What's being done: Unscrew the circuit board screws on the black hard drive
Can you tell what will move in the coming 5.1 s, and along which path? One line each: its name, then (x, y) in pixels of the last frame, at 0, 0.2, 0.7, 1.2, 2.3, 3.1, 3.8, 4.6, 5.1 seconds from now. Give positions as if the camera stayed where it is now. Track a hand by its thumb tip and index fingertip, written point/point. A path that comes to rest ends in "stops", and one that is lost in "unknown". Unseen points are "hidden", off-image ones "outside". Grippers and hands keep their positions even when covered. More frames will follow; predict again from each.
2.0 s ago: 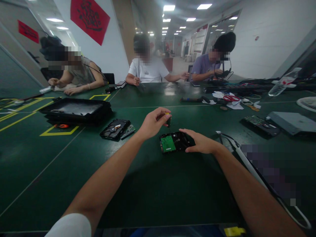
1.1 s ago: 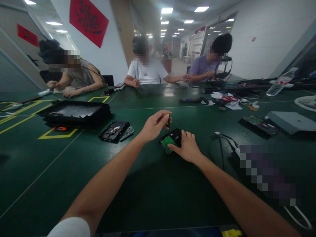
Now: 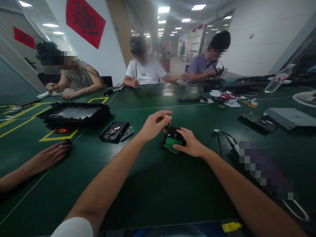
left hand: (172, 118)/(173, 114) (173, 118)/(171, 119) (169, 115)/(170, 113) (171, 118)/(171, 115) (172, 117)/(170, 116) (171, 116)/(170, 119) (171, 117)/(173, 118) (170, 116)/(172, 118) (172, 119)/(168, 121)

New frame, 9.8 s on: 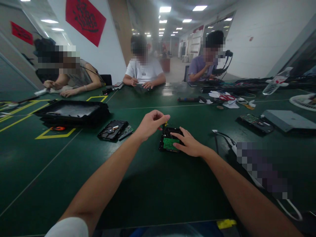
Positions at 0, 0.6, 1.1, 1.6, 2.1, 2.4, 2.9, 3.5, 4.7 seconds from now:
left hand: (170, 115)/(164, 119) (171, 116)/(167, 121) (171, 117)/(165, 121) (169, 116)/(170, 116) (166, 113)/(169, 116) (169, 116)/(168, 118) (170, 116)/(173, 116) (166, 115)/(167, 117) (167, 114)/(170, 117)

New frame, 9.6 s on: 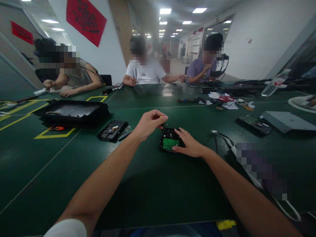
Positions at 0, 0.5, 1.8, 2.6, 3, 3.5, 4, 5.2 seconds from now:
left hand: (170, 117)/(166, 118) (166, 114)/(169, 119) (168, 115)/(168, 117) (171, 119)/(165, 124) (173, 121)/(164, 124) (168, 116)/(164, 123) (165, 115)/(167, 122) (170, 119)/(166, 120)

